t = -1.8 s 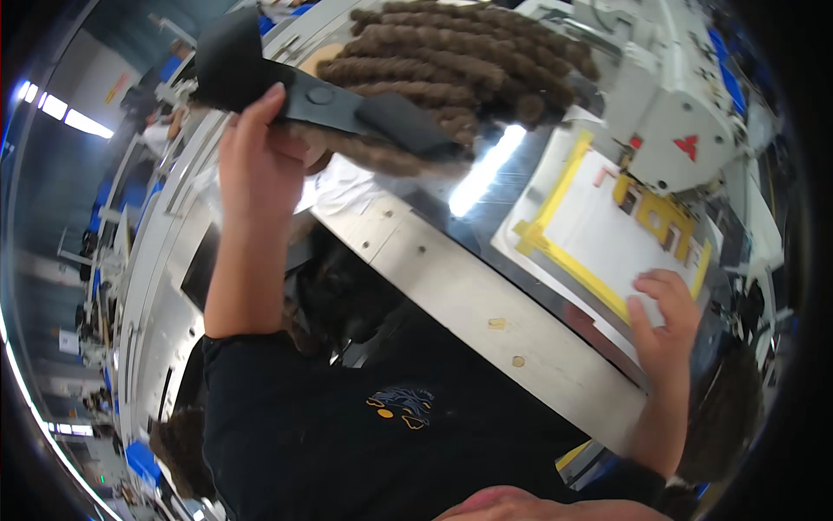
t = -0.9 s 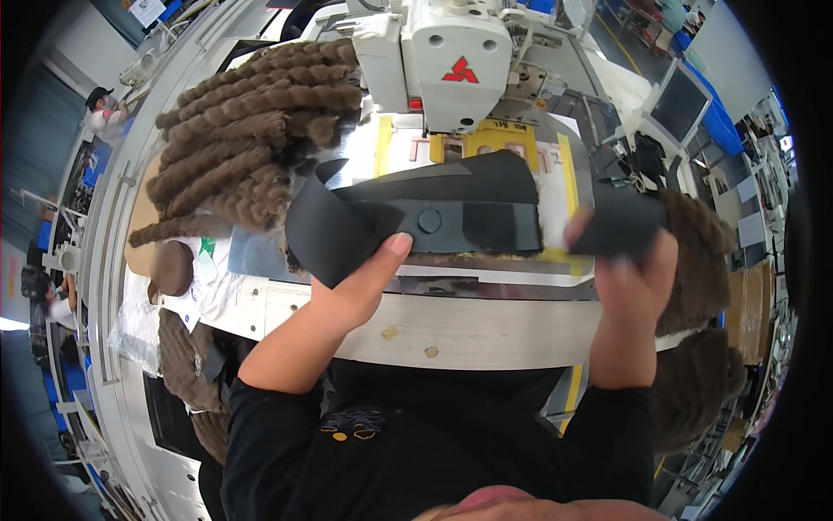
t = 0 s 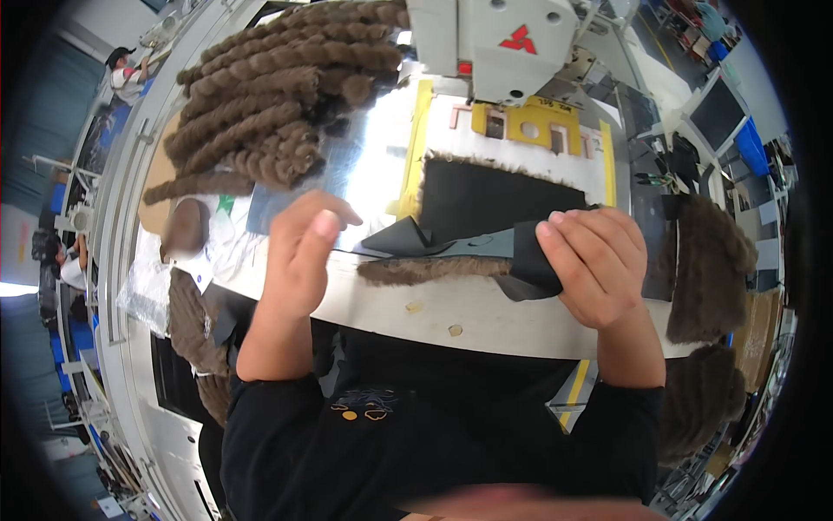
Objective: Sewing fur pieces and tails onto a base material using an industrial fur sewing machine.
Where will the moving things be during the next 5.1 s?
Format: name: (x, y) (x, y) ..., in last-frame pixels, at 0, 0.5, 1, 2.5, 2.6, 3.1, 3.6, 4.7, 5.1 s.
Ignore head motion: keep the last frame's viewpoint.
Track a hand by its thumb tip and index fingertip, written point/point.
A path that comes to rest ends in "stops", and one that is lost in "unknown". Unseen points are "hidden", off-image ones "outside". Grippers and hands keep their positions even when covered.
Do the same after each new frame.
brown fur panel with black backing and straps: (488, 221) (479, 222) (480, 223) (499, 263) (503, 266) (507, 269) (522, 230) (506, 250) (506, 249)
left hand: (331, 215)/(349, 227) (356, 203)/(380, 188) (274, 383)/(326, 368) (416, 347)/(439, 327) (434, 329)/(457, 307) (429, 336)/(441, 318) (450, 328)/(458, 328) (464, 343)/(475, 337) (473, 328)/(484, 318)
right hand: (555, 244)/(546, 229) (558, 250)/(548, 236) (570, 253)/(558, 227) (581, 319)/(573, 312) (582, 322)/(573, 315) (587, 322)/(577, 318) (596, 276)/(593, 268) (520, 345)/(513, 334) (525, 335)/(518, 325)

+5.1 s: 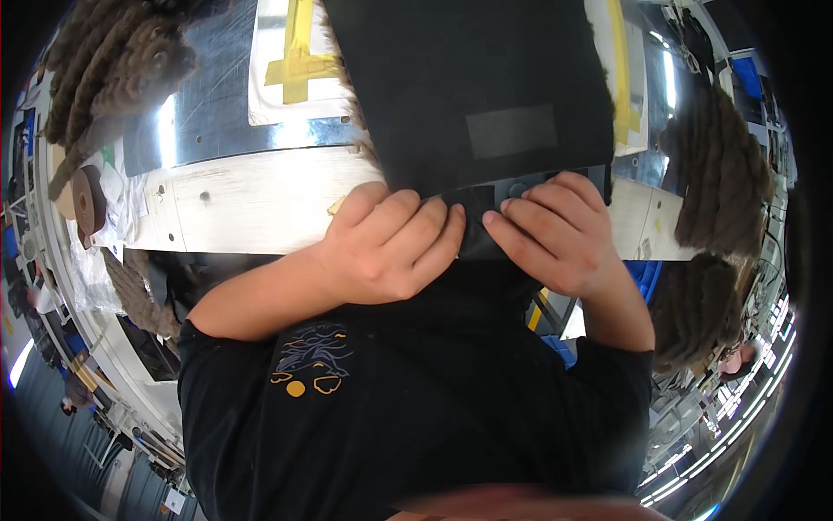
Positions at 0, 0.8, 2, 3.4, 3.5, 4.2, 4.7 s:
brown fur panel with black backing and straps: (474, 104) (468, 103) (585, 287) (464, 153) (463, 152) (461, 105) (466, 102)
left hand: (435, 225)/(450, 211) (427, 228)/(437, 231) (315, 197)/(372, 125) outside outside outside (381, 12)/outside
right hand: (512, 231)/(501, 219) (500, 226)/(479, 214) (694, 235)/(706, 206) outside/(606, 26) outside/(609, 28) outside outside

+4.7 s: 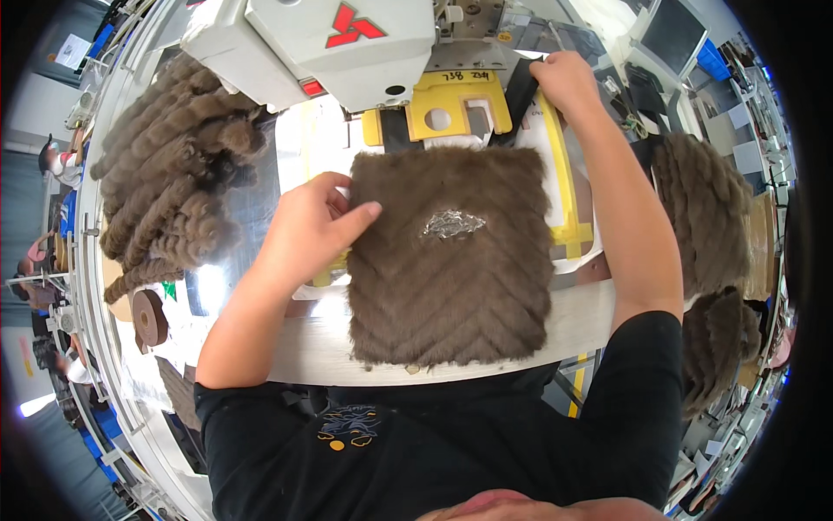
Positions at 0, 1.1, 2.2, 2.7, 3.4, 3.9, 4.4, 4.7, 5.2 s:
brown fur panel with black backing and straps: (449, 255) (439, 264) (451, 221) stops
left hand: (370, 203)/(346, 187) (353, 221)/(352, 194) (358, 159)/(350, 132) (351, 165)/(346, 146) (366, 170)/(357, 155) (361, 177)/(359, 132) (362, 171)/(367, 146) (355, 164)/(358, 139) (349, 165)/(354, 138)
right hand: (532, 68)/(540, 78) (527, 208)/(540, 182) (518, 145)/(520, 124) (515, 146)/(514, 112) (528, 151)/(522, 117) (538, 145)/(528, 114) (537, 141)/(528, 115) (527, 142)/(518, 113) (525, 144)/(516, 111)

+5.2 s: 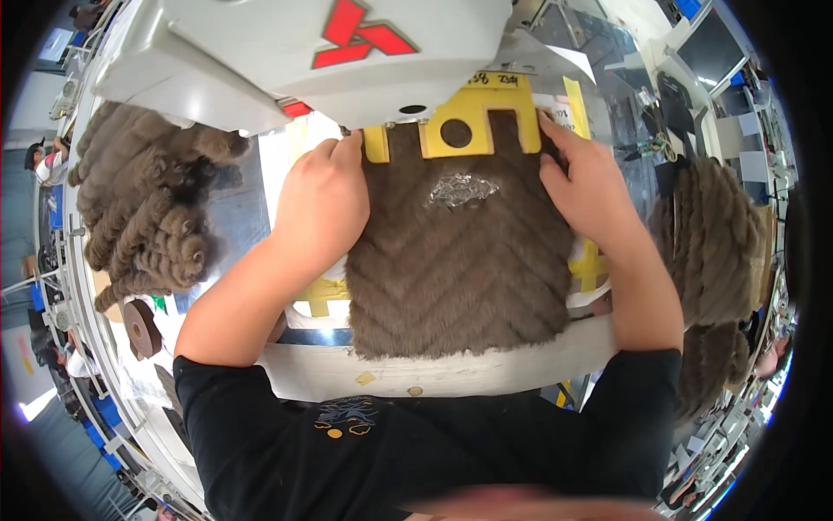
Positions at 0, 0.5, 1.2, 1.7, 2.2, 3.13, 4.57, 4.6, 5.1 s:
brown fur panel with black backing and straps: (459, 245) (459, 249) (463, 234) (461, 217) (460, 221) (453, 252) stops
twisted brown fur tail: (123, 231) (123, 231) (123, 231) (136, 229) (147, 263) (619, 238) (386, 382) (374, 402) (314, 432)
left hand: (346, 172)/(353, 140) (349, 163)/(352, 137) (366, 160)/(359, 146) (145, 226)/(138, 212) (174, 245)/(154, 230) (352, 205)/(334, 168) (398, 411)/(377, 299) (373, 424)/(357, 288) (356, 389)/(308, 170)
right hand: (549, 159)/(541, 118) (548, 163)/(543, 124) (555, 145)/(546, 106) (548, 144)/(542, 105) (546, 152)/(551, 104) unknown

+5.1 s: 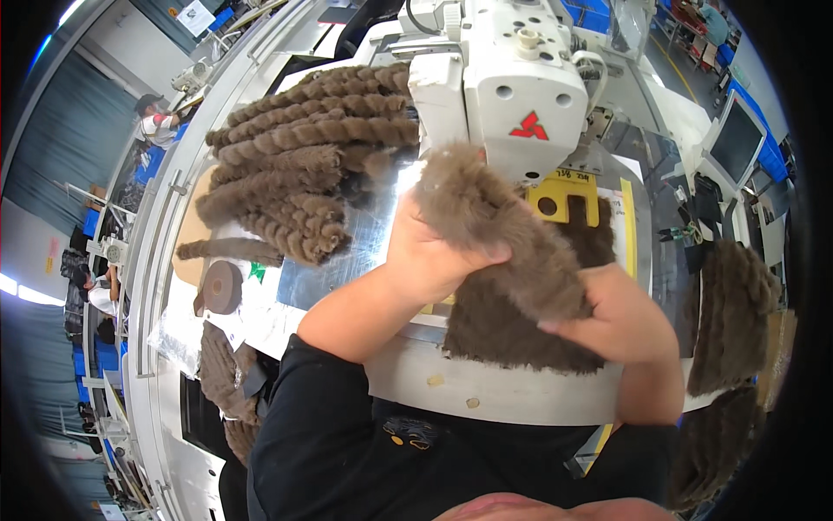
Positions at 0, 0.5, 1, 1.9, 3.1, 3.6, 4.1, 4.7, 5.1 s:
twisted brown fur tail: (508, 241) (525, 320) (539, 337) (506, 310) (505, 292) (506, 290) stops
left hand: (504, 270)/(500, 171) (519, 275)/(520, 256) (534, 292)/(563, 278) (523, 247)/(545, 231) (501, 234)/(516, 209) (504, 226)/(518, 207) (502, 226)/(515, 211) (505, 233)/(512, 217) (505, 232)/(512, 217)
right hand: (539, 327)/(558, 314) (530, 306)/(548, 234) (562, 304)/(573, 278) (539, 203)/(544, 207) (524, 198)/(531, 175) (534, 193)/(538, 173) (533, 187)/(539, 170) (543, 232)/(529, 216) (546, 231)/(536, 216)

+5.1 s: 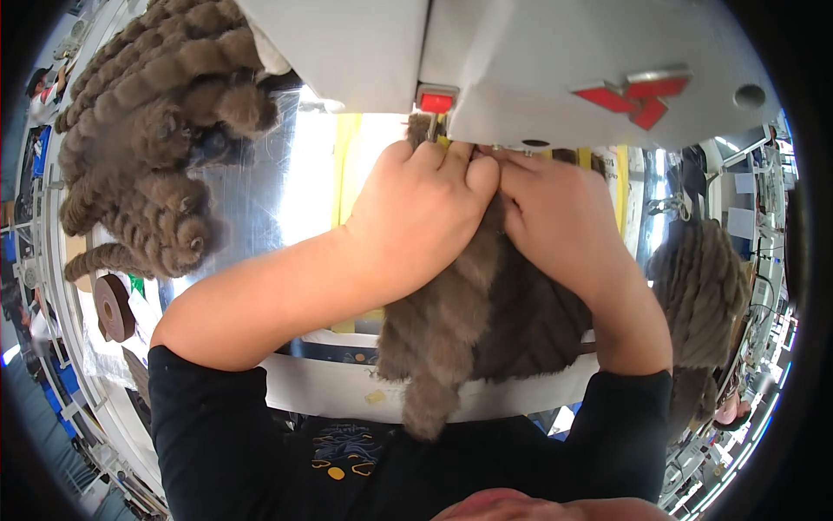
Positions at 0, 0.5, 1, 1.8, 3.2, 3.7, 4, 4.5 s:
twisted brown fur tail: (459, 297) (452, 300) (447, 299) (451, 298) (475, 302) (477, 299) (477, 294) (460, 292)
left hand: (448, 194)/(461, 174) (445, 190)/(459, 167) (442, 197)/(452, 178) (446, 193)/(457, 176) (436, 281)/(497, 201) (430, 260)/(492, 173) (429, 254)/(490, 160) (410, 248)/(475, 155)
right hand: (511, 195)/(496, 170) (504, 194)/(493, 182) (501, 191)/(491, 179) (515, 189)/(510, 187) (541, 168)/(506, 154) (538, 144)/(507, 135) (537, 126)/(518, 112) (526, 119)/(511, 107)

